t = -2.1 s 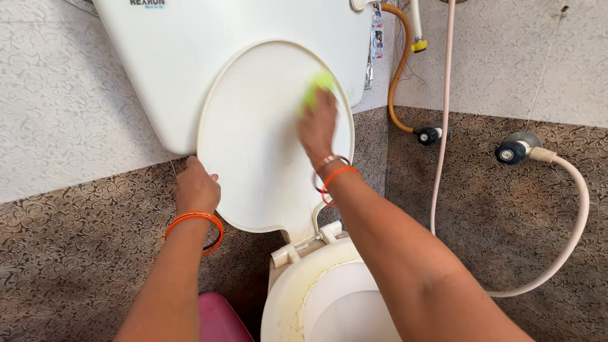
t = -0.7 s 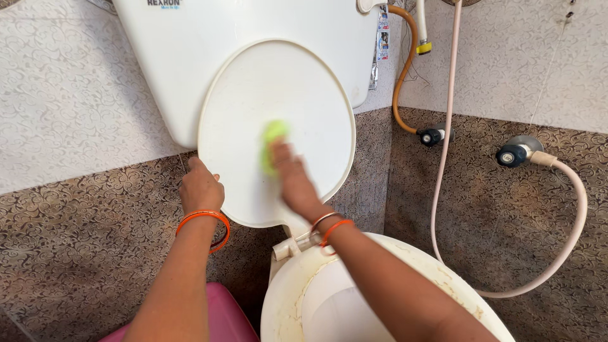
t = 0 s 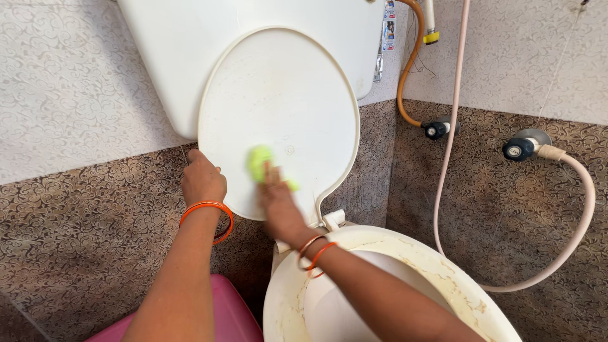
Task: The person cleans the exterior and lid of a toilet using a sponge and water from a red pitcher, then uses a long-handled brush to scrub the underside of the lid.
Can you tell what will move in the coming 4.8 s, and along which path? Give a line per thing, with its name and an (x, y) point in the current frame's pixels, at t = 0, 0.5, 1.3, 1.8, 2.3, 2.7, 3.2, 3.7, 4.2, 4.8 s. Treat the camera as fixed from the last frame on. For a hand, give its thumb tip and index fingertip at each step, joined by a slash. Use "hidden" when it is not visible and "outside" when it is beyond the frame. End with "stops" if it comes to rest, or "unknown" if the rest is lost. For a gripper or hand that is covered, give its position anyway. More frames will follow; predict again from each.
lime green scrubbing sponge: (262, 163) (272, 174) (235, 183) (252, 207) (248, 203) (248, 208) (252, 208) (285, 219) (240, 203) (245, 207)
right hand: (274, 210)/(263, 183) (270, 183)/(274, 169) (237, 213)/(230, 188) (265, 218)/(258, 197) (249, 209)/(248, 193) (255, 210)/(251, 197) (256, 211)/(251, 199) (293, 215)/(286, 212) (245, 206)/(246, 191) (252, 210)/(246, 200)

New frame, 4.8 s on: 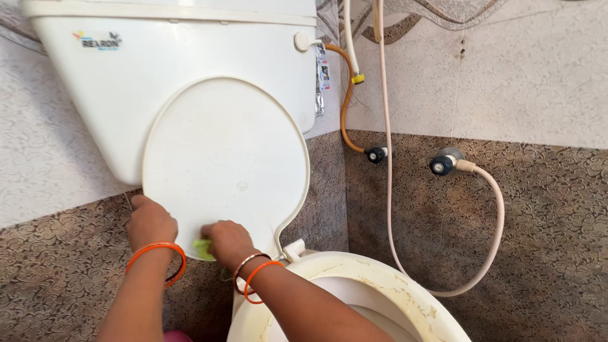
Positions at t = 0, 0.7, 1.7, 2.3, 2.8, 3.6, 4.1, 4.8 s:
lime green scrubbing sponge: (204, 248) (180, 232) (214, 249) (187, 243) (192, 245) (213, 251) (251, 256) (207, 253)
left hand: (164, 214)/(143, 210) (161, 217)/(134, 210) (160, 219)/(135, 207) (175, 220)/(156, 216) (179, 222)/(159, 225) (178, 222)/(159, 226) (183, 223)/(165, 226) (183, 223)/(165, 226)
right hand: (212, 250)/(204, 240) (190, 235)/(184, 224) (214, 245)/(211, 236) (195, 246)/(193, 235) (204, 248)/(198, 238) (222, 246)/(214, 242) (259, 254)/(254, 255) (219, 251)/(215, 247)

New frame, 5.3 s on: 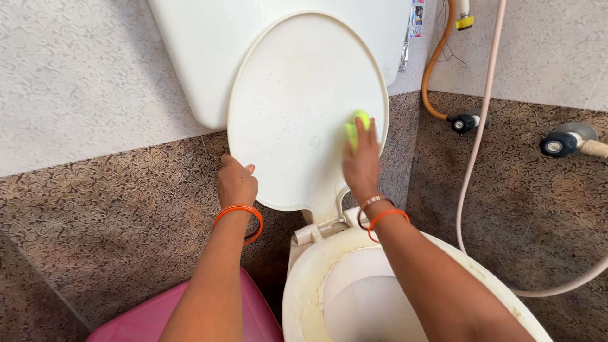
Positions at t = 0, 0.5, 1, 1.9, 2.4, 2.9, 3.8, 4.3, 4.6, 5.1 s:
lime green scrubbing sponge: (357, 129) (289, 134) (272, 167) (352, 168) (345, 173) (354, 163) (340, 172) (347, 167) (334, 181) (338, 175)
right hand: (345, 143)/(353, 122) (307, 170)/(281, 139) (276, 206)/(265, 172) (330, 178)/(349, 157) (316, 187)/(341, 165) (320, 178)/(351, 155) (305, 174)/(344, 160) (316, 173)/(348, 157) (304, 199)/(334, 172) (317, 192)/(341, 165)

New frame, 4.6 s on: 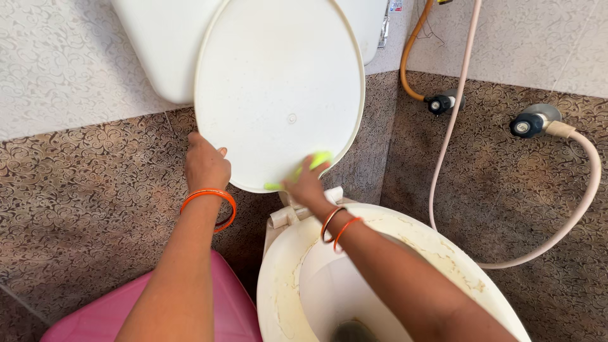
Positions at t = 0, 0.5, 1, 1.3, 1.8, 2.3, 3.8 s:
lime green scrubbing sponge: (313, 163) (318, 158) (317, 156) (343, 113) (334, 149) (307, 11) (211, 96)
right hand: (283, 182)/(314, 154) (296, 175)/(322, 148) (296, 182)/(315, 149) (313, 126)/(341, 101) (309, 170)/(337, 139) (277, 55)/(301, 5) (231, 147)/(202, 101)

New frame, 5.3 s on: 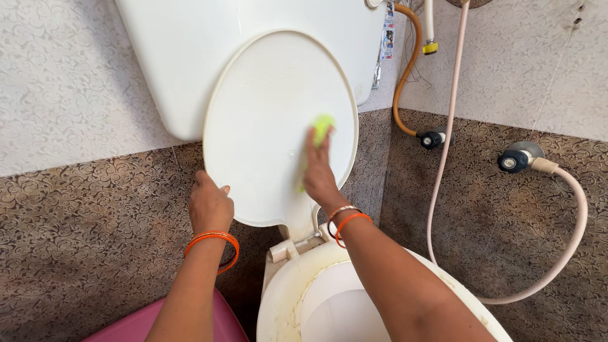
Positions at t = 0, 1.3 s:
lime green scrubbing sponge: (321, 132) (279, 172)
right hand: (318, 172)/(314, 131) (265, 212)/(271, 171)

